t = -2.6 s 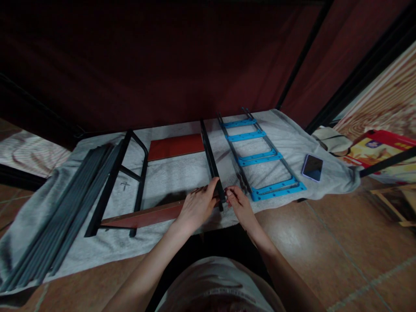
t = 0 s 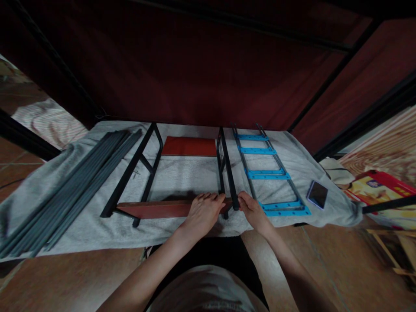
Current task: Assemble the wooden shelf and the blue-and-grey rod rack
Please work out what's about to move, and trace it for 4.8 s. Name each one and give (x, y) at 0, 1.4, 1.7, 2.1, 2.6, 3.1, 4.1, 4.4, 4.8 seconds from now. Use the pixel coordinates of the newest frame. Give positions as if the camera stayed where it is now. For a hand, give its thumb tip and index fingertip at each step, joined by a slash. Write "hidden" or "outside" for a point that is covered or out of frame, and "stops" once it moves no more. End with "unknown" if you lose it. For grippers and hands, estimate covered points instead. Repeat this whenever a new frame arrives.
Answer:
reddish-brown wooden shelf board: (172, 209) (172, 217) (167, 219) (158, 224) (149, 226) (144, 229) (152, 227) (156, 224) (166, 220)
black metal side frame: (138, 167) (134, 180) (136, 175) (136, 174) (130, 176) (129, 177) (124, 179) (126, 180) (128, 179)
small metal screw: (110, 214) (110, 214) (110, 214) (110, 214) (101, 217) (101, 216) (106, 214) (112, 212) (115, 212)
left hand: (223, 205)/(226, 199) (112, 218)/(115, 201) (115, 220)/(116, 201) (110, 229)/(113, 208) (102, 221)/(105, 219) (79, 224)/(89, 223) (82, 218)/(100, 218) (90, 215)/(106, 214) (98, 214)/(112, 212)
right hand: (239, 199)/(238, 205) (149, 217)/(146, 208) (134, 216)/(130, 206) (120, 219)/(105, 211) (119, 220)/(102, 211) (121, 221)/(103, 207) (121, 217)/(120, 206) (120, 217)/(116, 212) (120, 216)/(120, 214)

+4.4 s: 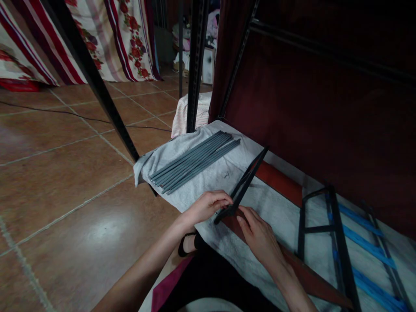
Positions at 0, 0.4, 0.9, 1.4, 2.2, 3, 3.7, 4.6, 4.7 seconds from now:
reddish-brown wooden shelf board: (281, 258) (288, 261) (291, 267) (295, 273) stops
left hand: (230, 202)/(234, 207) (232, 205)/(235, 208) (234, 206)/(233, 208) (239, 209)/(234, 207) (238, 206)/(234, 207) (242, 209)/(238, 206) (241, 206)/(235, 209) (228, 204)/(227, 204) (223, 211)/(224, 211)
right hand: (242, 218)/(235, 209) (241, 216)/(236, 212) (239, 215)/(236, 214) (241, 217)/(237, 214) (243, 219)/(239, 214) (254, 227)/(247, 221) (253, 226)/(248, 220) (262, 235)/(257, 222) (257, 232)/(254, 219)

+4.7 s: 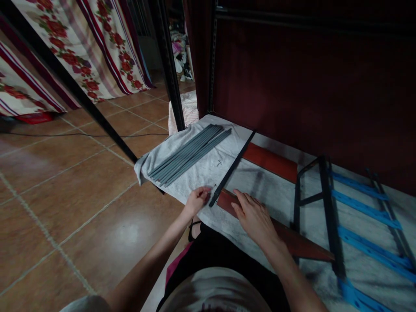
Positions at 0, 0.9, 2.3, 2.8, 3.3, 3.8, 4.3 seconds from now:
small metal screw: (213, 187) (212, 198) hidden hidden (215, 187) stops
left hand: (211, 193)/(213, 193) (215, 207)/(218, 199) (222, 208)/(221, 196) (217, 206)/(221, 198) (218, 184)/(217, 187) (218, 187)/(218, 186) (221, 187)/(219, 186)
right hand: (235, 204)/(234, 194) (232, 199)/(234, 203) (232, 200)/(215, 187) (231, 200)/(215, 190) (230, 199)/(216, 189) (234, 205)/(214, 192) (231, 204)/(213, 194)

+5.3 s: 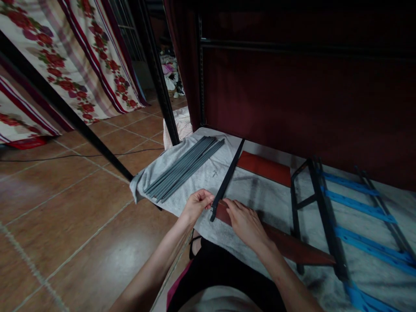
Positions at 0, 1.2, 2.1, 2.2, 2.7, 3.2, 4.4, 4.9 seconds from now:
reddish-brown wooden shelf board: (269, 237) (269, 237) (269, 237) (269, 237) (270, 236) (270, 236) (264, 241) (259, 243)
small metal screw: (212, 201) (212, 200) (212, 200) (212, 199) (213, 198) (209, 204) (211, 214) (211, 213)
left hand: (215, 197)/(213, 200) (216, 197)/(213, 202) (214, 198)/(213, 203) (214, 198)/(213, 203) (215, 197)/(212, 204) (208, 202)/(211, 204) (210, 212)/(214, 215) (211, 214)/(213, 214)
right hand: (232, 211)/(222, 202) (232, 211)/(225, 203) (230, 210)/(223, 204) (230, 210)/(223, 204) (232, 211)/(228, 209) (227, 211)/(225, 197) (219, 208)/(213, 202) (219, 206)/(214, 201)

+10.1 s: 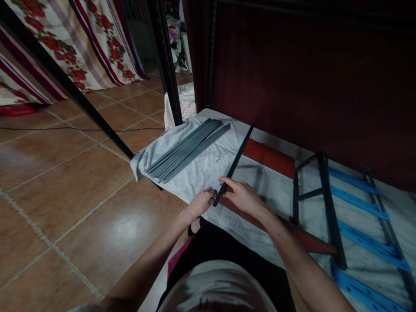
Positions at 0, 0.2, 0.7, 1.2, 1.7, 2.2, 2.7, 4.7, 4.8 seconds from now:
left hand: (213, 199)/(217, 201) (214, 198)/(216, 200) (214, 198)/(216, 198) (213, 198)/(215, 199) (212, 195)/(211, 197) (212, 194)/(211, 196) (212, 195)/(210, 197) (223, 181)/(223, 185) (223, 182)/(222, 188)
right hand: (225, 193)/(218, 180) (225, 193)/(218, 181) (225, 193)/(218, 180) (229, 195)/(222, 178) (272, 257)/(262, 246) (306, 259)/(301, 247) (306, 258)/(298, 246) (344, 252)/(336, 243) (345, 252)/(337, 243)

